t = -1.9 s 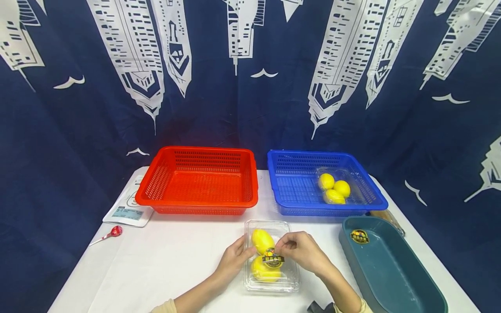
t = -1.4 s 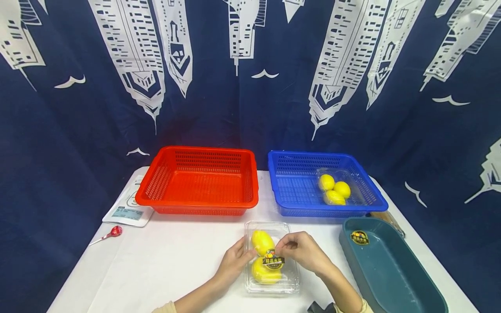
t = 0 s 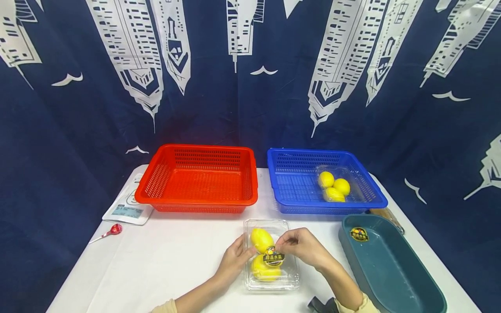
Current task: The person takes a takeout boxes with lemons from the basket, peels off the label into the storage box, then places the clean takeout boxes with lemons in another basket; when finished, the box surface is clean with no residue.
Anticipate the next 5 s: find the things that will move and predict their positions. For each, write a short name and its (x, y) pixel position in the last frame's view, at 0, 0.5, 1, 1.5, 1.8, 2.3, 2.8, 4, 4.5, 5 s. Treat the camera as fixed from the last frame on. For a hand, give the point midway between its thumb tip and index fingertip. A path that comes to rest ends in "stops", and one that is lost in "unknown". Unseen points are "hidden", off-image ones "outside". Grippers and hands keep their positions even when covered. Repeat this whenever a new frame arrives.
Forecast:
black and yellow sticker label: (273, 257) (274, 258) (274, 255) (298, 253) (325, 246) (358, 243) (371, 250) stops
right hand: (282, 248) (282, 247) (284, 248) (308, 248) (333, 241) (366, 239) (379, 245) (378, 249) (380, 250) (379, 244)

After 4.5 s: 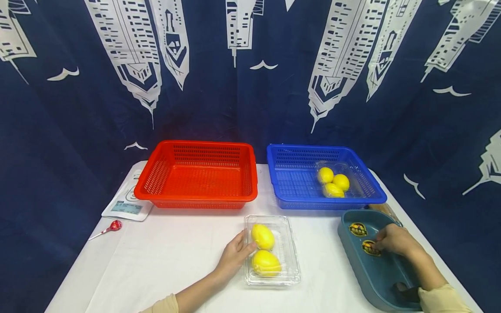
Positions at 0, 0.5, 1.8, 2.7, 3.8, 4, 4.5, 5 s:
clear plastic box with two lemons: (271, 250) (271, 251) (271, 251) (269, 251) (274, 252) (275, 254) (278, 256) (280, 256)
left hand: (256, 235) (256, 235) (256, 235) (255, 235) (255, 233) (257, 226) (280, 205) (289, 189)
right hand: (379, 245) (378, 239) (313, 238) (290, 245) (292, 245) (293, 246) (296, 248) (296, 249)

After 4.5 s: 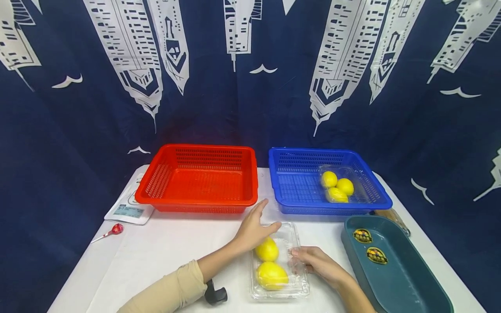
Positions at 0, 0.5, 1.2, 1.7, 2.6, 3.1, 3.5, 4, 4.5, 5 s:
clear plastic box with two lemons: (278, 262) (279, 262) (280, 263) (280, 264) (281, 268) (292, 271) (299, 267) (308, 254) (317, 223) (318, 193)
left hand: (279, 210) (289, 193) (293, 188) (292, 187) unknown
right hand: (296, 255) (296, 255) (297, 256) (298, 256) (300, 262) (313, 261) (320, 256) (327, 242) (336, 213) (338, 185)

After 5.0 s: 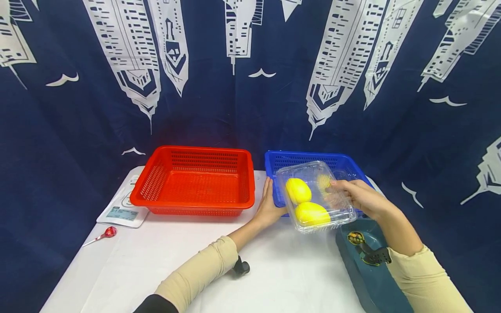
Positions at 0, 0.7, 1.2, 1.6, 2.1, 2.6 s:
clear plastic box with two lemons: (315, 196) (308, 174) (300, 176) (295, 180) (294, 183) (295, 184)
right hand: (335, 188) (333, 167) (318, 170) (313, 174) (310, 178) (310, 182)

